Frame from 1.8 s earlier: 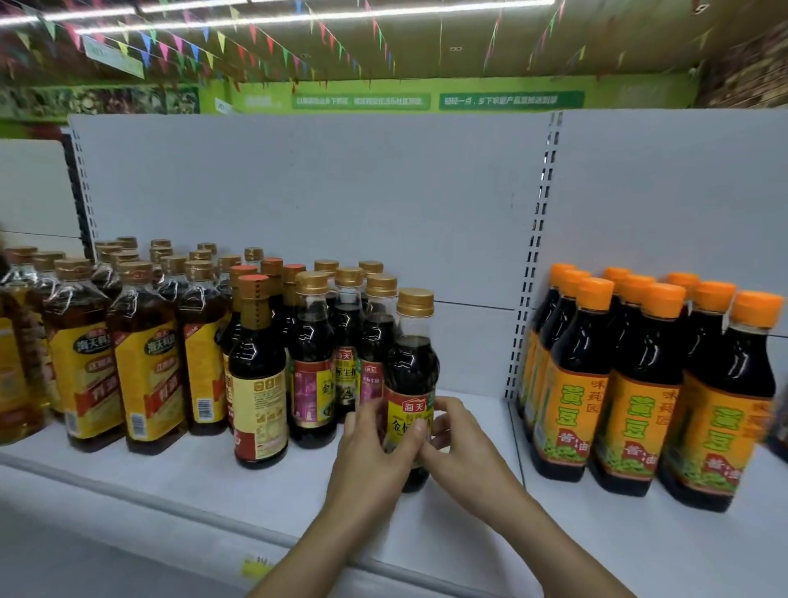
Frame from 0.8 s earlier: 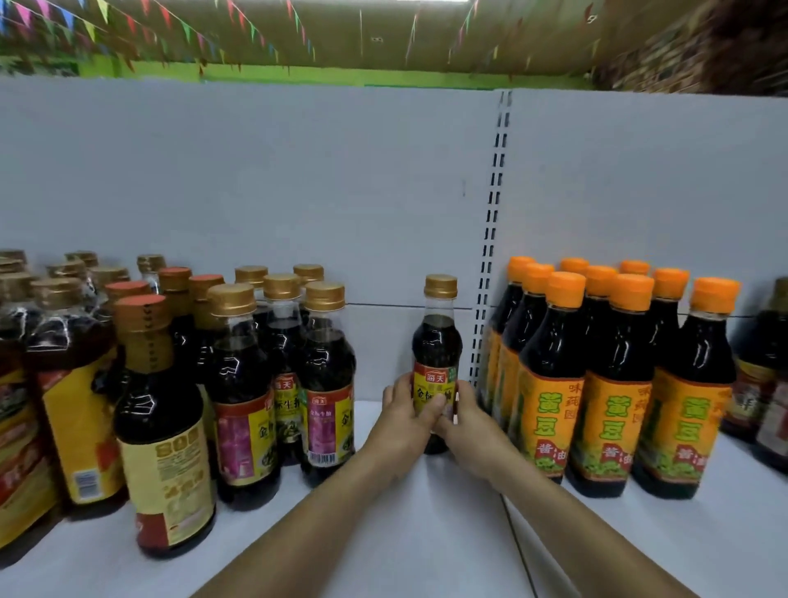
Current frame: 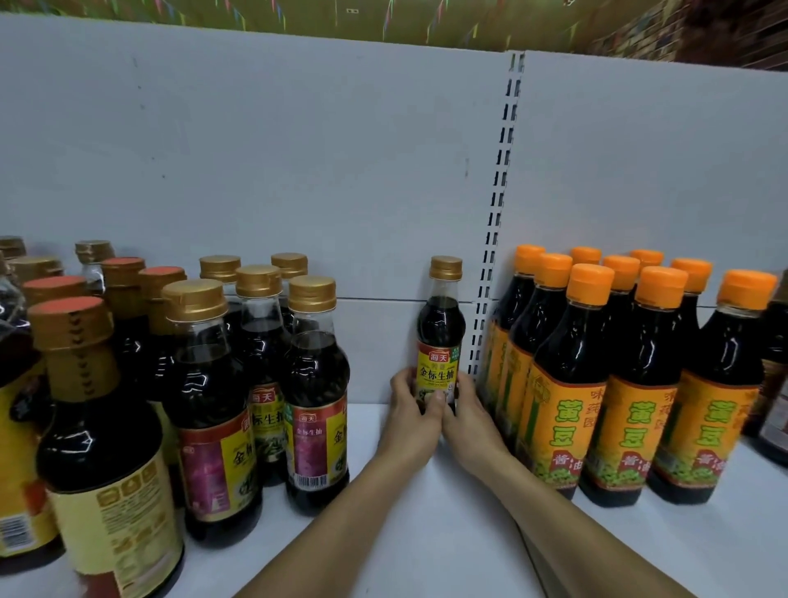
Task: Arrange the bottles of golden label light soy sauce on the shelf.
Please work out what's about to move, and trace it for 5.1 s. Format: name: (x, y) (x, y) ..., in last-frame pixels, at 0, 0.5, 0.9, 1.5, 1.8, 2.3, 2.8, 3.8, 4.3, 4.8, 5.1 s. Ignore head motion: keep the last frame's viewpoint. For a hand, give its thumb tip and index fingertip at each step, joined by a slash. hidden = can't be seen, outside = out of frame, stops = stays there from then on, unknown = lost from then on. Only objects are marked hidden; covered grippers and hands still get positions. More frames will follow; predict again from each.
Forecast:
gold-capped golden label soy sauce bottle: (315, 395) (315, 395) (315, 395) (317, 394) (344, 387) (404, 372) (388, 346) (382, 340) (377, 349) stops
gold-capped golden label soy sauce bottle: (287, 281) (287, 281) (287, 281) (287, 281) (287, 281) (287, 281) (287, 281) (287, 281) (287, 281) (302, 348) (309, 345)
left hand: (436, 390)/(416, 366) (431, 407)/(414, 367) (424, 427)/(406, 394) (332, 476)/(292, 422) (359, 456)/(321, 402) (421, 418)/(389, 383) (399, 389)/(373, 364) (381, 371)/(352, 331) (320, 237)/(323, 216) (279, 258)/(273, 264) (300, 260)/(295, 266)
right hand: (430, 396)/(439, 381) (432, 423)/(444, 384) (409, 442)/(417, 407) (306, 473)/(319, 418) (345, 462)/(350, 412) (403, 426)/(403, 395) (391, 396)/(400, 373) (389, 379)/(387, 346) (324, 289)/(319, 268) (282, 275)/(287, 268) (292, 276)/(307, 269)

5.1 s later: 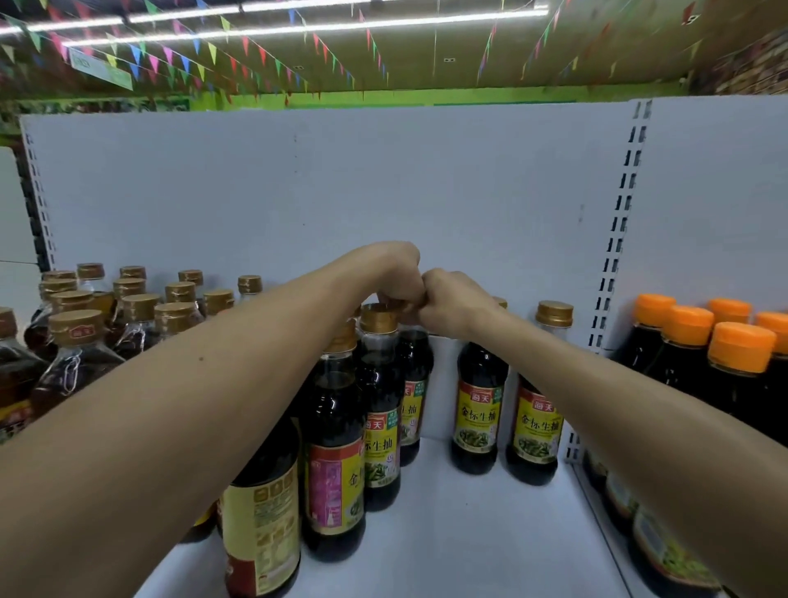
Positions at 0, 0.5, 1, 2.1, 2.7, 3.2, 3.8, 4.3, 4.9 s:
gold-capped golden label soy sauce bottle: (414, 380) (432, 381) (422, 380) stops
gold-capped golden label soy sauce bottle: (334, 441) (334, 441) (334, 441) (334, 441) (334, 441) (334, 441) (325, 439) (343, 438) (408, 440)
left hand: (410, 299)/(404, 304) (421, 297)/(417, 302) (422, 299)/(417, 308) (436, 304)/(416, 307) (447, 291)/(434, 279) (441, 413)/(441, 375) (371, 522)/(302, 441) (354, 522)/(322, 442) (403, 519)/(379, 443)
right hand: (401, 313)/(414, 307) (416, 314)/(426, 304) (424, 309)/(430, 304) (476, 315)/(459, 299) (442, 337)/(435, 308) (430, 434)/(398, 406) (363, 512)/(353, 453) (350, 524)/(353, 461) (382, 503)/(400, 452)

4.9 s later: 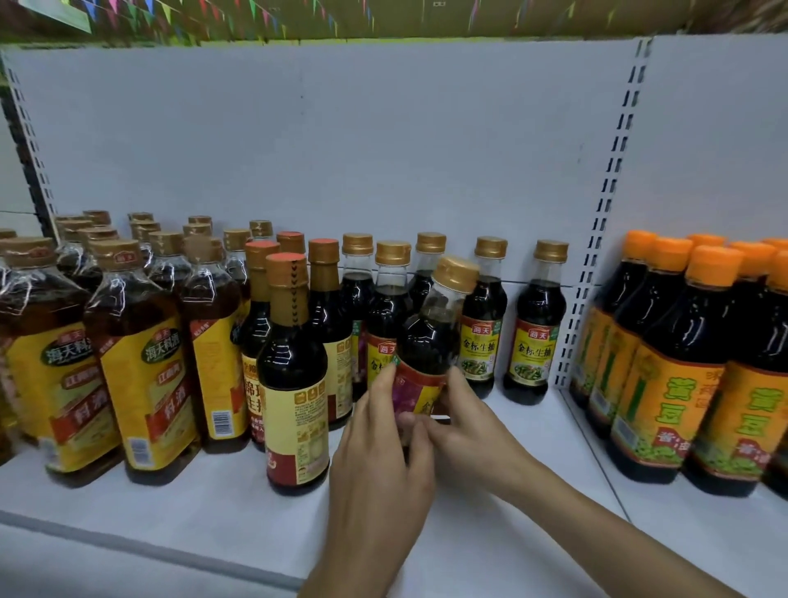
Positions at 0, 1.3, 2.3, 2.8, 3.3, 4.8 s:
gold-capped golden label soy sauce bottle: (427, 351) (553, 343) stops
gold-capped golden label soy sauce bottle: (385, 327) (385, 327) (385, 327) (385, 327) (389, 330) (493, 335)
left hand: (423, 417)/(402, 354) (564, 385)/(537, 342) (556, 401)/(530, 358) (522, 366)/(503, 333) (430, 386)/(396, 334) (501, 372)/(469, 339)
right hand: (402, 411)/(414, 371) (529, 413)/(548, 371) (540, 415)/(558, 369) (523, 398)/(528, 391) (410, 399)/(412, 345) (492, 410)/(513, 353)

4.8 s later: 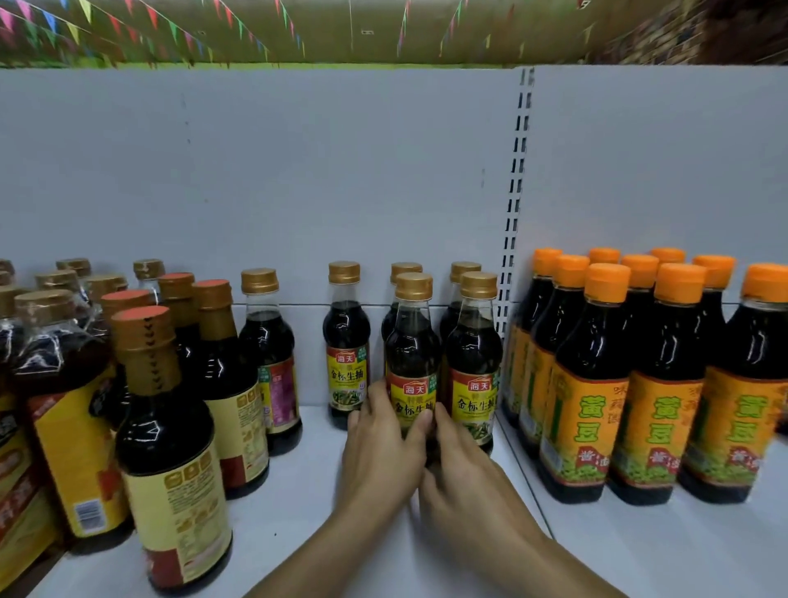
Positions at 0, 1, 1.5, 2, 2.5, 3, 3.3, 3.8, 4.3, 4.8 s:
gold-capped golden label soy sauce bottle: (270, 361) (270, 361) (270, 361) (270, 361) (261, 366) (284, 365) (307, 365) (332, 379) (338, 377) (340, 376)
left hand: (425, 406)/(392, 372) (419, 404)/(389, 367) (408, 385)/(370, 337) (319, 277)/(310, 260) (242, 274)/(236, 274) (272, 278)/(275, 274) (293, 275)/(291, 280) (326, 281)/(317, 289) (332, 287)/(324, 298) (326, 286)/(322, 294)
right hand: (416, 450)/(435, 383) (413, 461)/(425, 393) (398, 453)/(392, 426) (321, 340)/(317, 327) (245, 295)/(259, 277) (272, 293)/(283, 276) (297, 295)/(294, 278) (324, 300)/(317, 284) (338, 289)/(324, 285) (336, 291)/(330, 283)

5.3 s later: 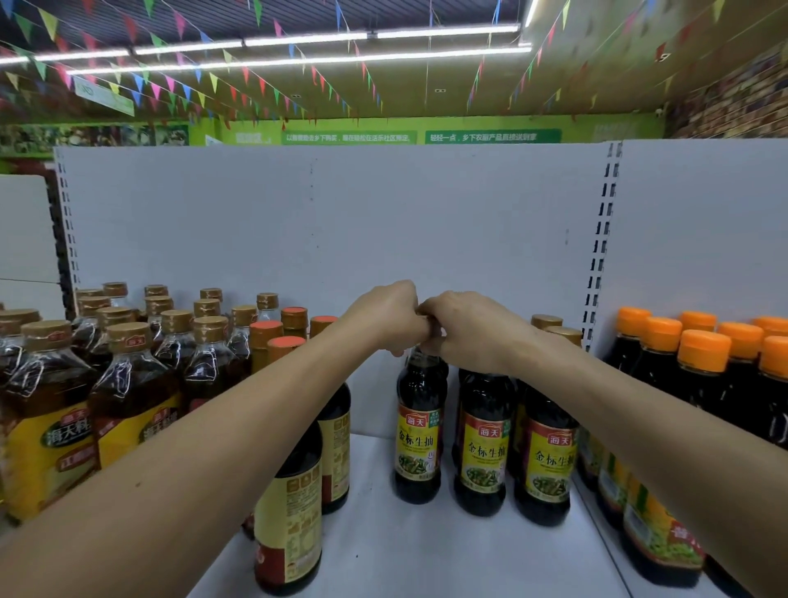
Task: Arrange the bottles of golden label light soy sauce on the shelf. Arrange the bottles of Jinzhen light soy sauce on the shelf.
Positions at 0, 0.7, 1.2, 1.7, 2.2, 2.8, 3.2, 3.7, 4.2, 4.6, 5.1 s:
red-capped Jinzhen soy sauce bottle: (334, 419) (334, 419) (334, 419) (334, 419) (334, 419) (334, 419) (334, 419) (332, 404) (352, 392) (360, 382) (360, 381)
left hand: (428, 324)/(414, 320) (450, 451)/(421, 391) (428, 560)/(420, 513) (429, 555)/(421, 520) (357, 525)/(363, 473) (281, 335)/(300, 328) (327, 294)/(334, 293) (334, 327)/(335, 318) (349, 312)/(360, 310) (355, 311)/(357, 303) (356, 312)/(362, 296)
right hand: (428, 337)/(427, 330) (431, 478)/(398, 429) (428, 581)/(398, 526) (427, 592)/(403, 555) (358, 548)/(335, 515) (321, 401)/(312, 381) (325, 339)/(322, 310) (319, 338)/(324, 325) (350, 328)/(340, 316) (358, 309)/(343, 309) (358, 309)/(352, 303)

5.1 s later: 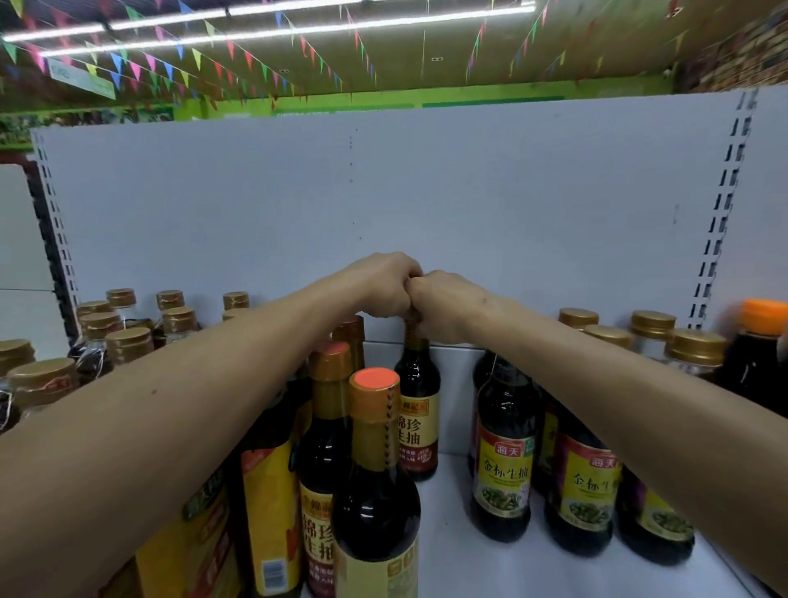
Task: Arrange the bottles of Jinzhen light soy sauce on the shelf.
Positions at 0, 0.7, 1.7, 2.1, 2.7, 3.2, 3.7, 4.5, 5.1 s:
red-capped Jinzhen soy sauce bottle: (352, 335) (352, 335) (410, 418) (408, 419) (412, 423) (412, 423) (421, 444) stops
red-capped Jinzhen soy sauce bottle: (324, 475) (324, 475) (324, 475) (324, 475) (324, 475) (324, 475) (324, 475) (338, 463) (403, 446)
left hand: (415, 316)/(419, 297) (385, 317)/(377, 301) (403, 325)/(402, 321) (406, 325)/(401, 321) (415, 318)/(404, 331) (411, 318)/(398, 328) (373, 336)/(382, 324) (386, 362)/(377, 347) (418, 353)/(412, 336)
right hand: (416, 313)/(405, 305) (355, 341)/(366, 320) (393, 343)/(384, 325) (383, 344)/(385, 325) (389, 349)/(401, 330) (388, 348)/(399, 312) (396, 363)/(385, 349) (366, 389)/(383, 403) (385, 390)/(386, 390)

